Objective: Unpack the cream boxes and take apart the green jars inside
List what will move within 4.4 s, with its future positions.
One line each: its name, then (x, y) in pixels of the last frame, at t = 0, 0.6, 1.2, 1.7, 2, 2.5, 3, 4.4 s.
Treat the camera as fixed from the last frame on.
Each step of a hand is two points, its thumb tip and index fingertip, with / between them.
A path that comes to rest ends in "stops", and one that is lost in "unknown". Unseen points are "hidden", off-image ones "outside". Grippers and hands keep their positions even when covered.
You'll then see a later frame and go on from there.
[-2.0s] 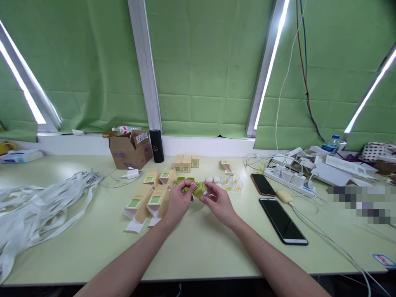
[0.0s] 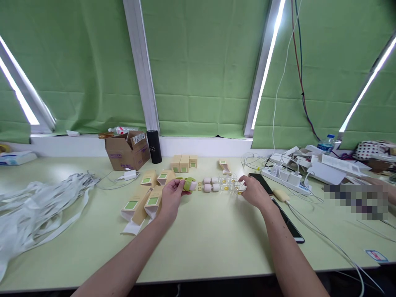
left hand: (187, 179)/(184, 183) (187, 178)/(185, 183) (187, 179)/(185, 183) (188, 179)/(185, 183) (187, 181)/(186, 184) (188, 185)/(186, 187) (191, 189)/(193, 190) (196, 185)/(194, 185)
right hand: (248, 192)/(239, 182) (247, 196)/(241, 186) (247, 196)/(242, 192) (249, 196)/(243, 190) (245, 186)/(238, 175) (202, 193)/(193, 173) (195, 197)/(192, 183) (196, 195)/(197, 184)

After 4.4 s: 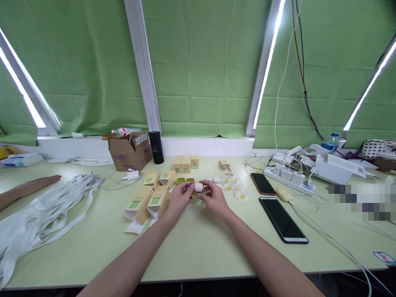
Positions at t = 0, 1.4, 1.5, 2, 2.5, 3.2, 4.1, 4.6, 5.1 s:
pale pink inner cream pot: (199, 187) (202, 190) (202, 190) (200, 189) (199, 189) (205, 188) (206, 187) (206, 187) (215, 179)
left hand: (197, 185)/(196, 185) (198, 191)/(200, 183) (198, 191)/(200, 183) (196, 189)/(201, 183) (196, 189)/(201, 185) (204, 193)/(202, 183) (206, 192)/(203, 183) (205, 192)/(202, 183) (199, 186)/(195, 178)
right hand: (198, 195)/(199, 184) (205, 193)/(199, 184) (204, 193)/(199, 184) (203, 193)/(197, 184) (201, 192)/(197, 186) (207, 192)/(204, 184) (207, 189)/(204, 186) (207, 188)/(205, 185) (220, 178)/(215, 178)

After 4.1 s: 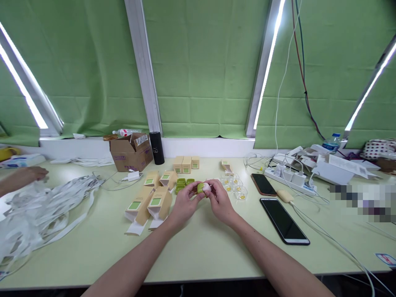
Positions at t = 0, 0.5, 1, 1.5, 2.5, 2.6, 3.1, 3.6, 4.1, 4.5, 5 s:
pale pink inner cream pot: (206, 188) (207, 188) (216, 180) (217, 179) (217, 181) (217, 182) (221, 184) (219, 193) (218, 193) (219, 194) hidden
left hand: (206, 193)/(203, 184) (206, 192)/(203, 184) (199, 186)/(195, 179) (197, 186)/(194, 178) (198, 186)/(194, 179) (198, 186)/(194, 179) (199, 190)/(194, 180) stops
right hand: (207, 190)/(204, 186) (207, 188)/(205, 186) (220, 179)/(215, 179) (218, 181)/(217, 175) (215, 187)/(219, 172) (215, 187)/(219, 173) (227, 188)/(219, 182) (225, 197)/(218, 192) (225, 197)/(218, 191) (227, 198)/(218, 188) (215, 193)/(211, 190)

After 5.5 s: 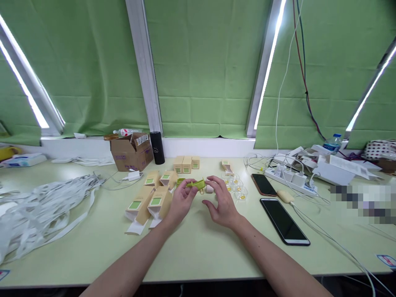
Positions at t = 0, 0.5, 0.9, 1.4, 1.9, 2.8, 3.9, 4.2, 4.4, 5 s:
green jar cap: (199, 185) (203, 189) (204, 191) (206, 191) (208, 191) (207, 190) (206, 192) (206, 191) (206, 190) (207, 187)
left hand: (197, 187)/(196, 184) (198, 188)/(206, 191) (199, 190)/(209, 201) (203, 191)/(203, 192) (202, 192)/(203, 187) (200, 192)/(200, 191) (199, 193)/(199, 195) (199, 192)/(200, 194) (200, 191)/(200, 192) (201, 193)/(201, 184)

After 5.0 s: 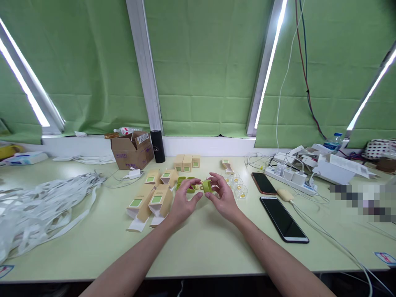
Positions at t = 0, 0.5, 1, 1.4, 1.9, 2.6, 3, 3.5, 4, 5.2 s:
left hand: (201, 192)/(201, 183) (203, 195)/(204, 183) (204, 194)/(203, 183) (203, 196)/(206, 186) (205, 197)/(208, 188) (205, 197)/(207, 187) (205, 196)/(207, 186) (205, 195)/(206, 186) (204, 195)/(205, 185) (201, 193)/(202, 183)
right hand: (206, 193)/(210, 175) (206, 196)/(209, 177) (209, 193)/(206, 184) (210, 192)/(203, 191) (211, 191)/(205, 193) (211, 189)/(207, 194) stops

